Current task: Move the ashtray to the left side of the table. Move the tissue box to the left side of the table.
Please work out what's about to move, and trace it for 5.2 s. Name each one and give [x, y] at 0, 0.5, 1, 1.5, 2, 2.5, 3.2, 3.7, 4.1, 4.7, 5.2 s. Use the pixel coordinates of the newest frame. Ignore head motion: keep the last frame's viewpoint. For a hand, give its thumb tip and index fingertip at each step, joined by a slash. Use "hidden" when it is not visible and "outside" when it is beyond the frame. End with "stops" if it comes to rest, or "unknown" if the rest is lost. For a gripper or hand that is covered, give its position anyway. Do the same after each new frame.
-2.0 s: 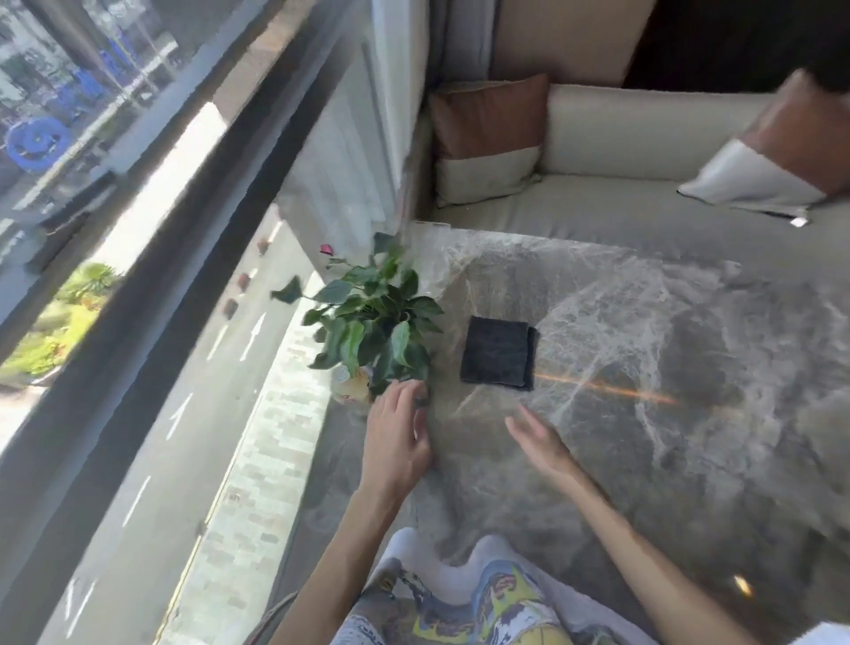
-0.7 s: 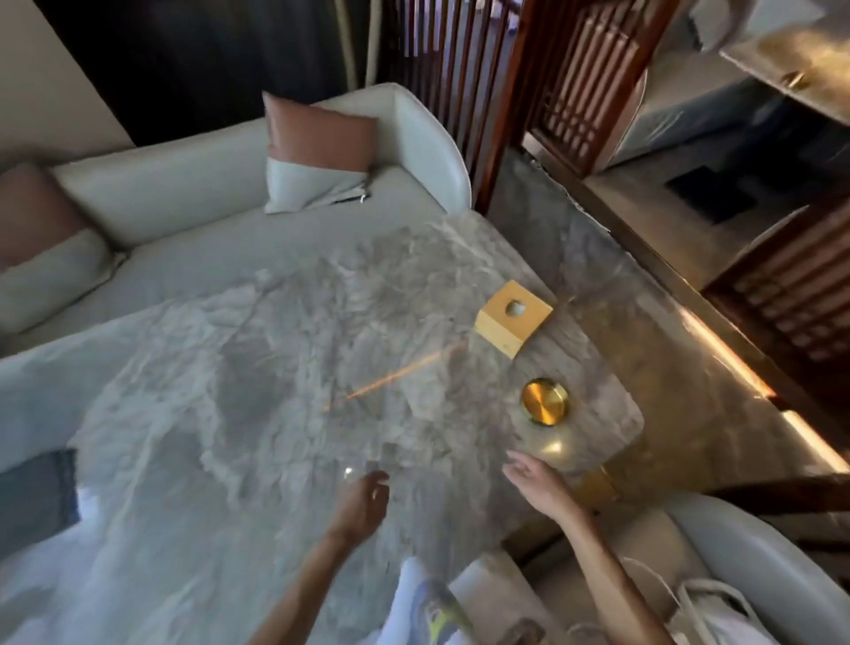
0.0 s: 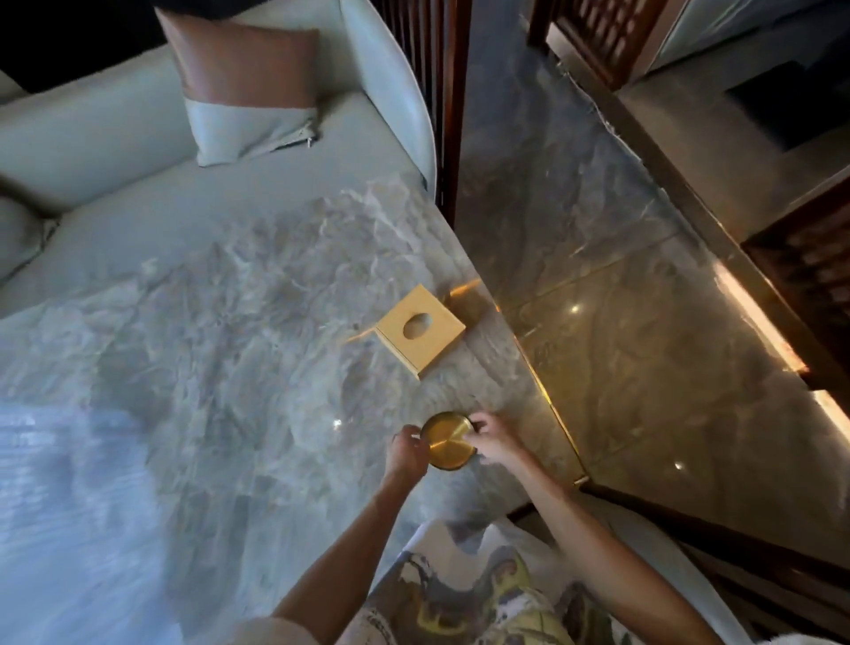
round gold ashtray: [449, 440] [414, 445] [320, 525] outside outside outside outside outside stops
left hand: [422, 446]/[419, 436] [383, 463]/[385, 448] [296, 567]/[289, 544] outside outside outside outside outside outside outside outside/[100, 634]
right hand: [465, 437]/[468, 425] [444, 438]/[432, 423] [345, 502]/[333, 491] outside outside outside outside outside outside outside [162, 618]/[186, 579]

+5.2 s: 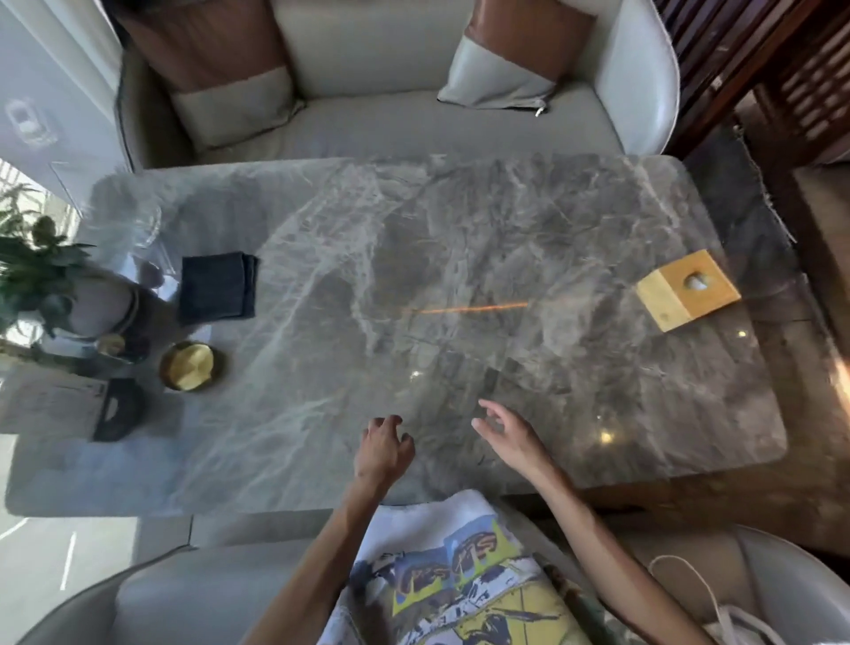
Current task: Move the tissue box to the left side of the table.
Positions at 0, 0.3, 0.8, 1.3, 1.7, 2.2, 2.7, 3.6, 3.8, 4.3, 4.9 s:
square wooden tissue box: [688, 290] [688, 290] [688, 290] [688, 290] [678, 293] [590, 343] [431, 425] [307, 424] [230, 438] [153, 438] [163, 436]
left hand: [404, 439]/[399, 422] [425, 437]/[419, 419] [495, 385]/[482, 373] [655, 301]/[636, 296] [703, 272]/[669, 271] [613, 333]/[576, 340] [435, 424]/[407, 431] [297, 435]/[277, 446] [217, 449]/[197, 459] [130, 448]/[119, 459] [121, 442]/[122, 425]
right hand: [474, 424]/[478, 407] [502, 417]/[504, 402] [579, 383]/[576, 373] [763, 290]/[754, 283] [696, 275]/[692, 285] [608, 330]/[602, 324] [435, 421]/[440, 400] [316, 419]/[339, 405] [231, 430]/[251, 421] [146, 428]/[184, 415] [163, 423]/[209, 417]

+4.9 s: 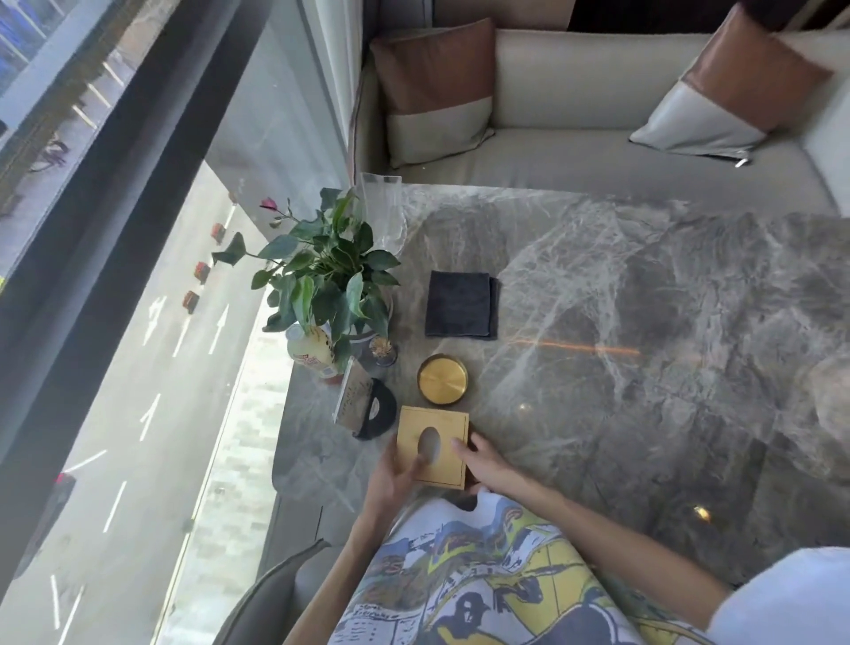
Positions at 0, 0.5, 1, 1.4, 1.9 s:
left hand: [429, 451]/[412, 431] [429, 454]/[423, 435] [428, 451]/[424, 439] [426, 454]/[423, 441] [425, 457]/[422, 446]

